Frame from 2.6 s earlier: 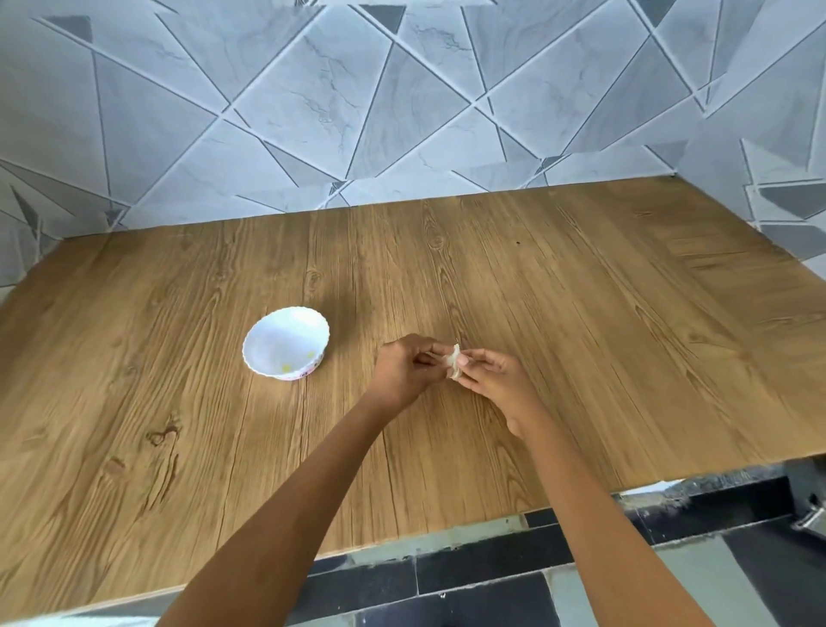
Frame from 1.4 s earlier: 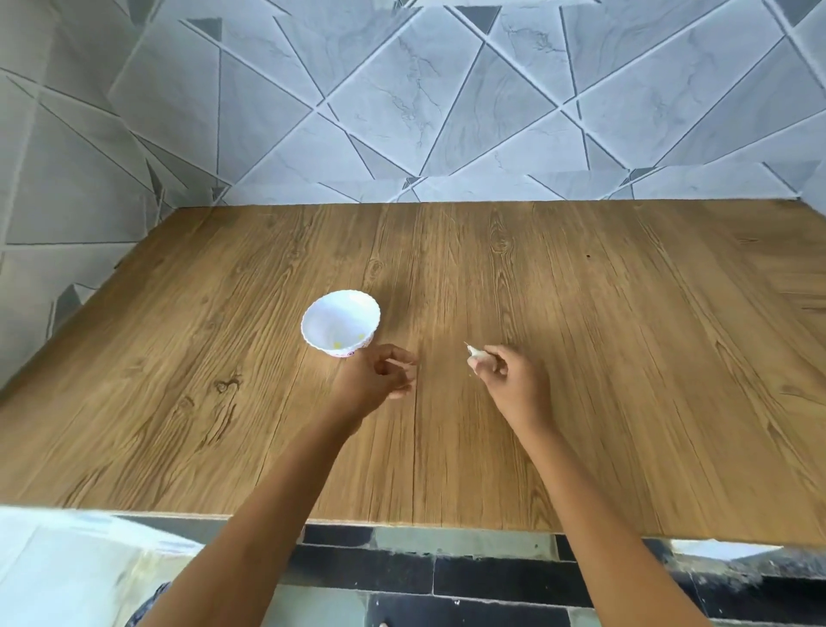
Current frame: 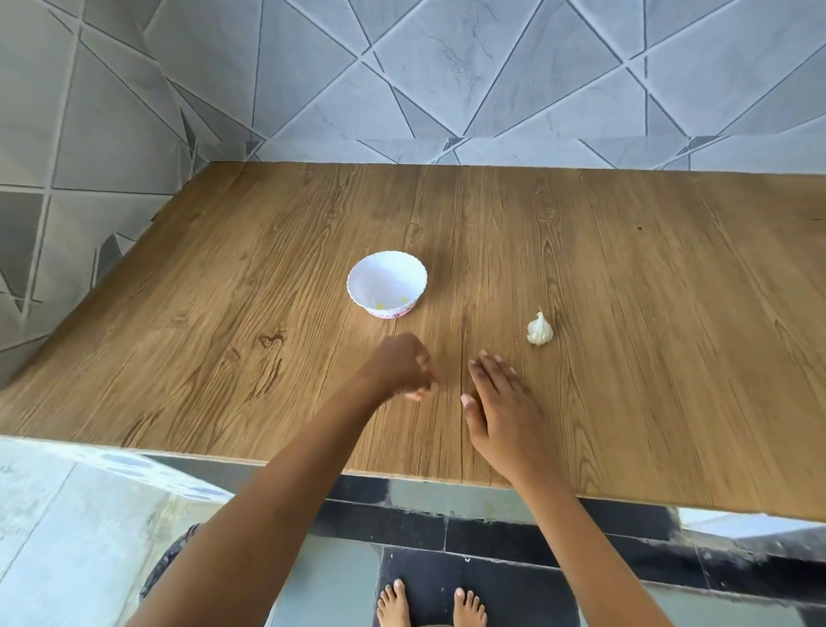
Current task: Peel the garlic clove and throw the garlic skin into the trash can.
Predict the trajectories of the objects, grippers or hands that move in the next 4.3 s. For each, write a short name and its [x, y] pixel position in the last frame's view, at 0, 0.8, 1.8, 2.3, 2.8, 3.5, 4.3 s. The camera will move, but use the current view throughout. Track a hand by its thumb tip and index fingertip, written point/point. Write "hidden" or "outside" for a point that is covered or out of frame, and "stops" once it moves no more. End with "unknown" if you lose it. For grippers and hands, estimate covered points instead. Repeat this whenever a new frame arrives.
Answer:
left hand: [437, 384]/[437, 381] [432, 392]/[429, 384] [437, 379]/[438, 371] [432, 375]/[428, 372] [423, 364]/[426, 365] [424, 347]/[418, 376] [420, 361]/[429, 365]
right hand: [470, 394]/[477, 370] [466, 395]/[473, 359] [441, 380]/[434, 380] [437, 377]/[422, 389] [436, 360]/[419, 374] [432, 363]/[426, 366] [443, 368]/[435, 361]

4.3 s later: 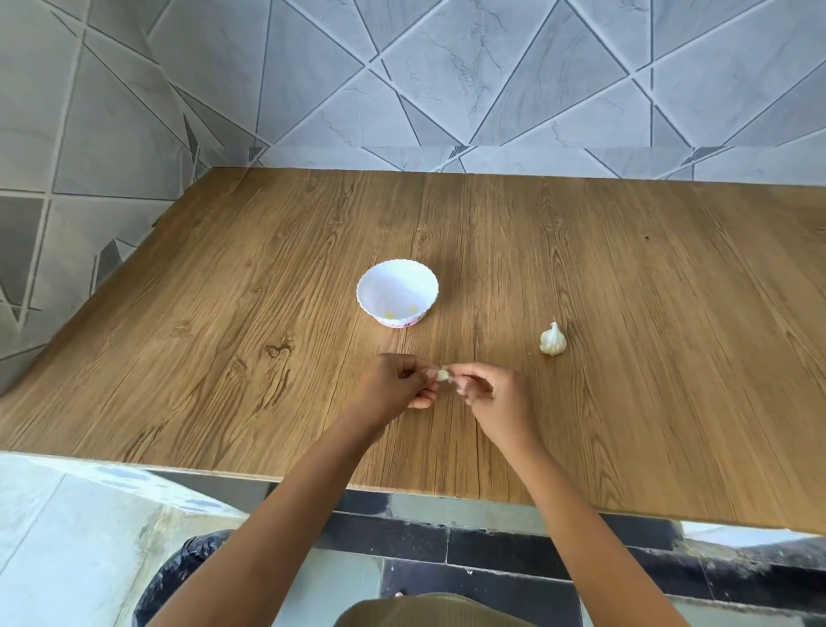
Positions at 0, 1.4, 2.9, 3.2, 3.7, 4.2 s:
right hand: [457, 379]/[447, 371] [455, 379]/[455, 368] [451, 375]/[450, 372] [455, 377]/[454, 376] [451, 383]/[457, 391] [457, 374]/[452, 369]

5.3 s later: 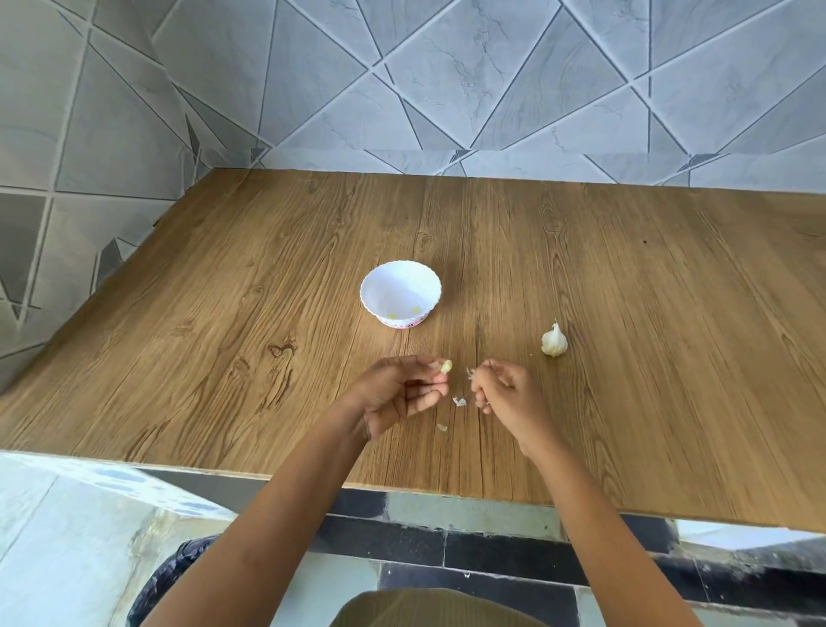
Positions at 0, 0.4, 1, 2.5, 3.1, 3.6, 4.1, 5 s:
garlic clove: [445, 366] [448, 373] [449, 378] [450, 369] [443, 386] [448, 378] [452, 376] [454, 374]
left hand: [444, 371]/[450, 365] [439, 365]/[443, 366] [450, 372]/[453, 363] [444, 368]/[443, 373] [443, 376]/[436, 396] [446, 382]/[451, 373] [445, 372]/[444, 380] [439, 366]/[441, 379]
right hand: [472, 372]/[474, 393] [453, 380]/[450, 369] [455, 382]/[450, 376] [449, 377]/[449, 368] [450, 387]/[448, 377] [450, 388]/[446, 375] [452, 382]/[450, 371] [458, 379]/[453, 360]

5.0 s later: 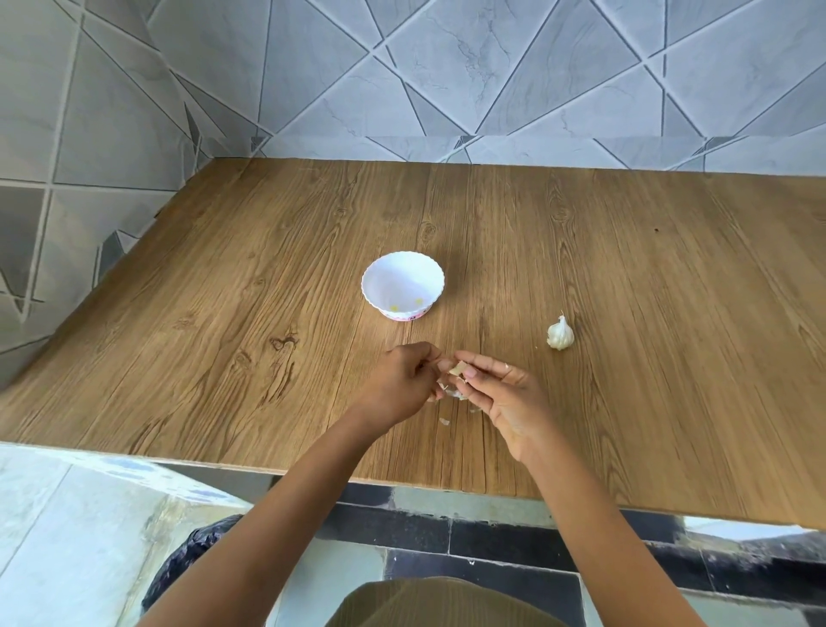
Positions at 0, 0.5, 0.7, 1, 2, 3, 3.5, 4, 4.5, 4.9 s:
left hand: [442, 360]/[444, 373] [440, 361]/[444, 377] [437, 356]/[442, 375] [448, 370]/[452, 364] [422, 358]/[424, 361] [447, 368]/[452, 357] [441, 365]/[441, 358] [436, 357]/[437, 367] [427, 370]/[425, 370] [443, 363]/[434, 365]
right hand: [461, 374]/[456, 354] [463, 372]/[457, 361] [457, 372]/[456, 361] [464, 367]/[464, 351] [464, 373]/[466, 352] [468, 369]/[468, 373] [450, 373]/[452, 374] [453, 374]/[450, 348] [460, 375]/[457, 366] [464, 372]/[459, 367]

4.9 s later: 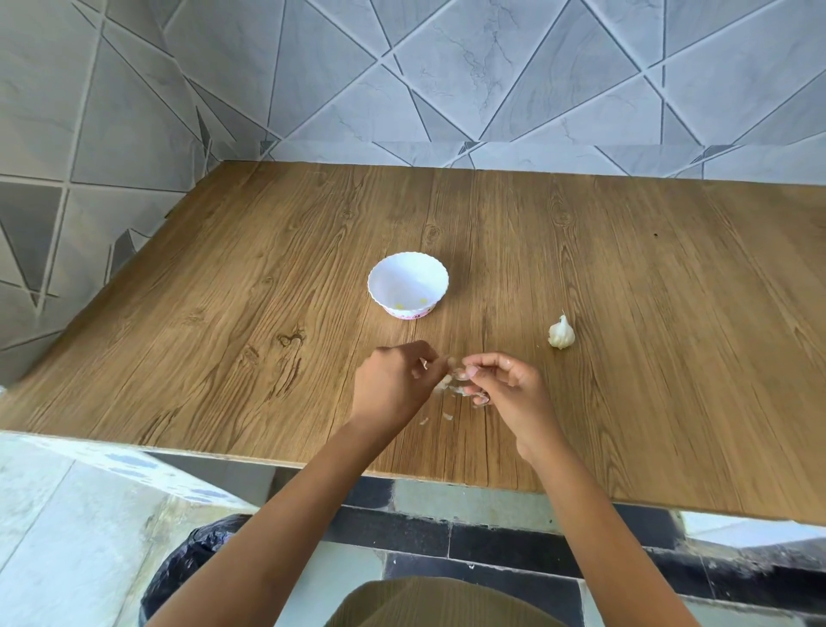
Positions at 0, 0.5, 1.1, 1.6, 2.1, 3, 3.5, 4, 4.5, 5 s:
garlic clove: [458, 371] [464, 350] [473, 352] [467, 345] [366, 336] stops
papery garlic skin pieces: [454, 388] [454, 388] [454, 388] [454, 388] [454, 388] [477, 397] [459, 409] [457, 406] [522, 399] [528, 397]
left hand: [447, 359]/[438, 362] [425, 351]/[445, 348] [461, 347]/[467, 346] [458, 349]/[466, 343] [360, 338]/[372, 323] [447, 384]/[477, 376] [433, 396]/[466, 402] [437, 426]/[452, 417] [499, 386]/[532, 382] [512, 368]/[522, 371]
right hand: [467, 369]/[463, 363] [477, 376]/[469, 376] [491, 385]/[486, 367] [488, 393]/[487, 367] [484, 402]/[492, 369] [524, 404]/[531, 367] [534, 407]/[533, 375] [520, 388]/[510, 370] [512, 380]/[514, 376] [513, 372]/[516, 371]

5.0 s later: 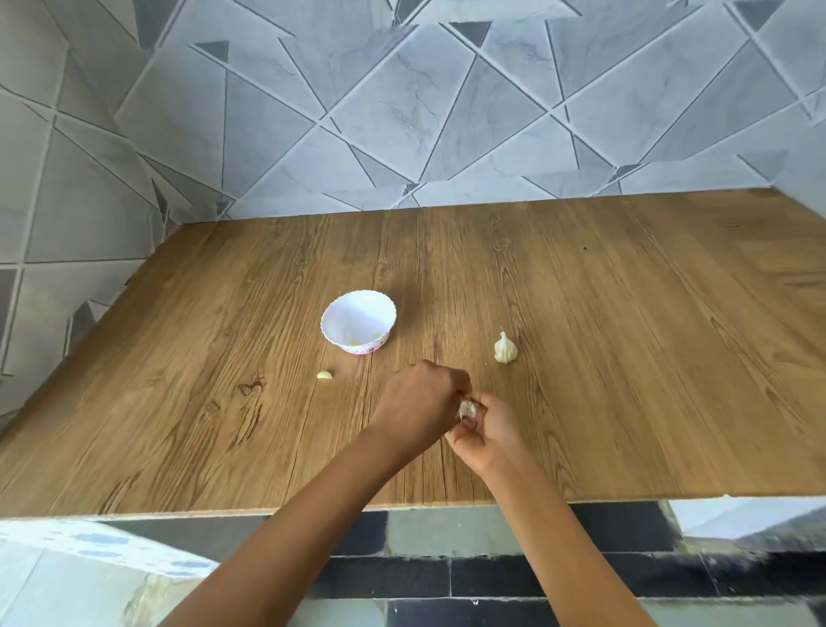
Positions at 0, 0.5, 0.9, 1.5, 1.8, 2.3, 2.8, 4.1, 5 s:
papery garlic skin pieces: [467, 411] [472, 413] [489, 419] [501, 421] [501, 427] [490, 432] [453, 424] [473, 415] [451, 418]
left hand: [454, 387]/[466, 388] [341, 400]/[366, 388] [408, 419]/[419, 412] [394, 402]/[416, 386] [439, 445]/[448, 440] [410, 428]/[420, 429] [441, 408]/[463, 406] [408, 419]/[430, 413] [439, 409]/[455, 407]
right hand: [458, 391]/[459, 389] [466, 386]/[444, 380] [482, 391]/[458, 385] [493, 393]/[472, 387] [494, 398]/[471, 391] [482, 404]/[461, 398] [444, 406]/[440, 398] [469, 387]/[447, 380] [441, 398]/[435, 390]

